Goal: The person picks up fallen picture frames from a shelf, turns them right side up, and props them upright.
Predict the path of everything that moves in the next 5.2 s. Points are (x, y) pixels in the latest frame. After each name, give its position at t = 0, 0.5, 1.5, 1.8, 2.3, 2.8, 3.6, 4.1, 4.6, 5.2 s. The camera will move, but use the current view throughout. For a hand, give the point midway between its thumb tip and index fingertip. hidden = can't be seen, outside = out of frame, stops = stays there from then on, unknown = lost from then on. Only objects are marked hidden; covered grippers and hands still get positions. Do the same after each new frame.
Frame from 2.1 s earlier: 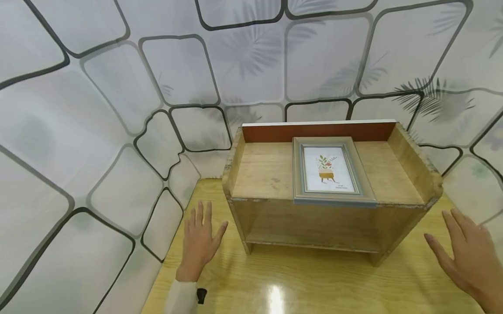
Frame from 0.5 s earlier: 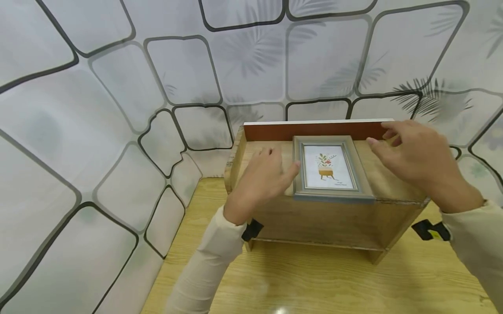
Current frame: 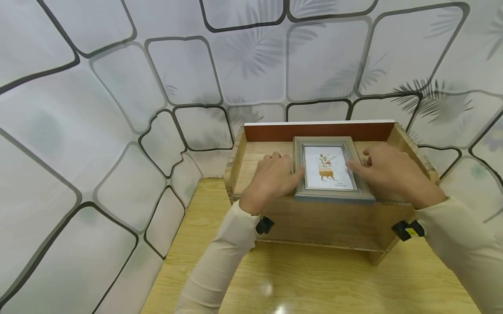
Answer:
silver picture frame with flower print: (328, 168) (328, 168) (328, 165) (328, 162) (328, 157) (329, 146) (330, 131) stops
left hand: (294, 174) (294, 176) (292, 171) (291, 169) (294, 166) (298, 153) (300, 136) (300, 135) (299, 138) (300, 140)
right hand: (354, 165) (354, 168) (352, 164) (352, 159) (355, 152) (358, 142) (362, 128) (365, 125) (364, 126) (361, 93)

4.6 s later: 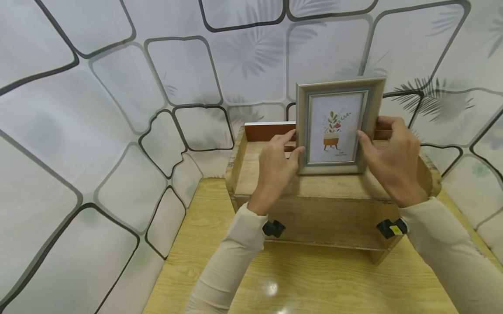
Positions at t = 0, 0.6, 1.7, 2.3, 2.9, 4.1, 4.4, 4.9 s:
silver picture frame with flower print: (334, 128) (335, 129) (333, 129) (328, 129) (326, 130) (325, 134) (324, 133) (320, 131)
left hand: (300, 138) (300, 140) (301, 145) (305, 154) (312, 158) (307, 165) (310, 170) (302, 166)
right hand: (366, 126) (362, 92) (299, 93) (299, 96) (305, 102) (314, 108) (313, 107) (307, 105)

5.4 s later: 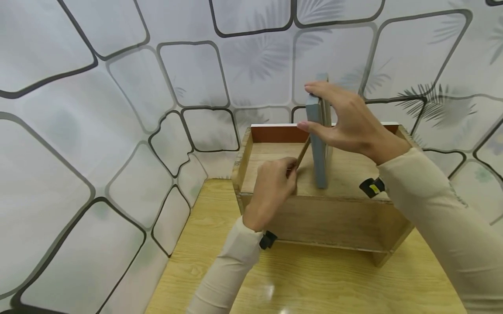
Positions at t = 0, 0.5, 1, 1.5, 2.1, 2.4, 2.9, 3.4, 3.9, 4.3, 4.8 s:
silver picture frame with flower print: (320, 134) (315, 136) (311, 135) (310, 136) (310, 136) (310, 136) (310, 136) (312, 135) (319, 135) (324, 135) (329, 134)
left hand: (297, 167) (289, 166) (283, 163) (282, 164) (308, 169) (315, 171) (317, 169) (312, 167) (306, 164) (305, 161) (302, 158)
right hand: (303, 109) (293, 110) (288, 109) (284, 110) (292, 89) (294, 85) (295, 88) (301, 89) (313, 88) (325, 87) (339, 87)

